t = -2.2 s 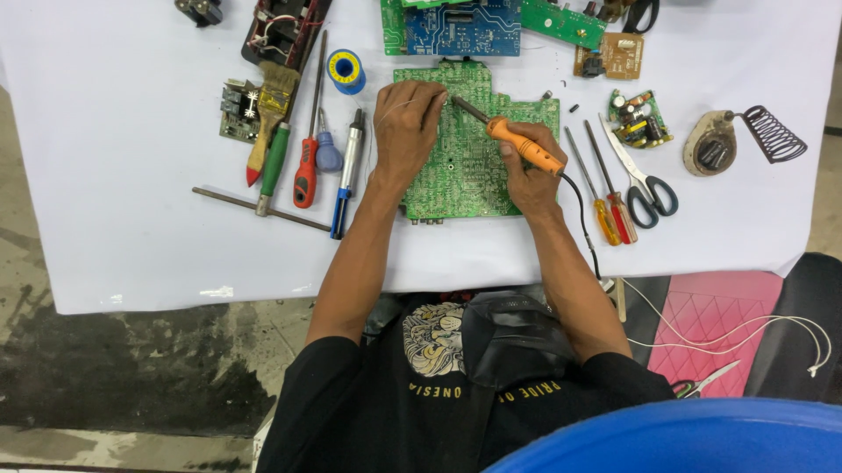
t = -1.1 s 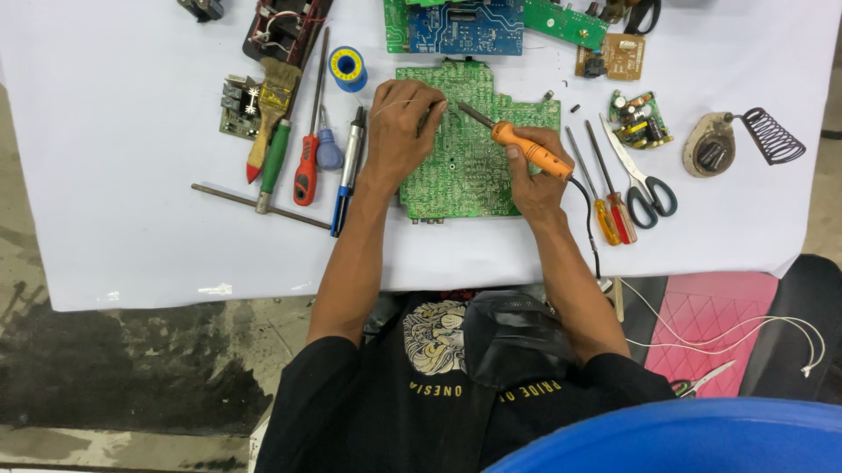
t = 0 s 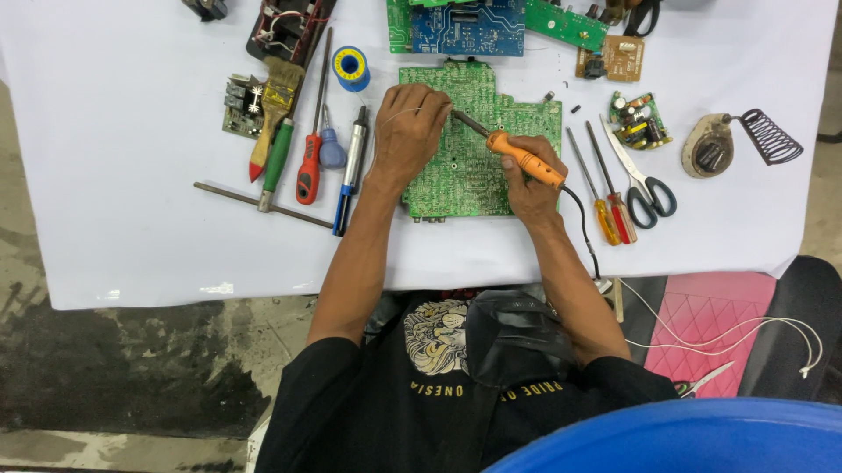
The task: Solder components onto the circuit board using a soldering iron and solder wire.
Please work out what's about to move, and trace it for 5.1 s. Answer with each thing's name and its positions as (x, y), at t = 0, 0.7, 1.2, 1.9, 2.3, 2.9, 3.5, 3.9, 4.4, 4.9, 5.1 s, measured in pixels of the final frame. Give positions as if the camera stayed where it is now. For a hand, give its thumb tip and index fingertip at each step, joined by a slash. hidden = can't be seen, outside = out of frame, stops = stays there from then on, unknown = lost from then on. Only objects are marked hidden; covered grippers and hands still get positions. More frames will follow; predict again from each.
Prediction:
orange soldering iron: (507, 147) (517, 141) (521, 121) (515, 132) stops
right hand: (509, 156)/(510, 141) (518, 148)/(525, 128) (524, 121)/(526, 112) (518, 133)/(520, 123) stops

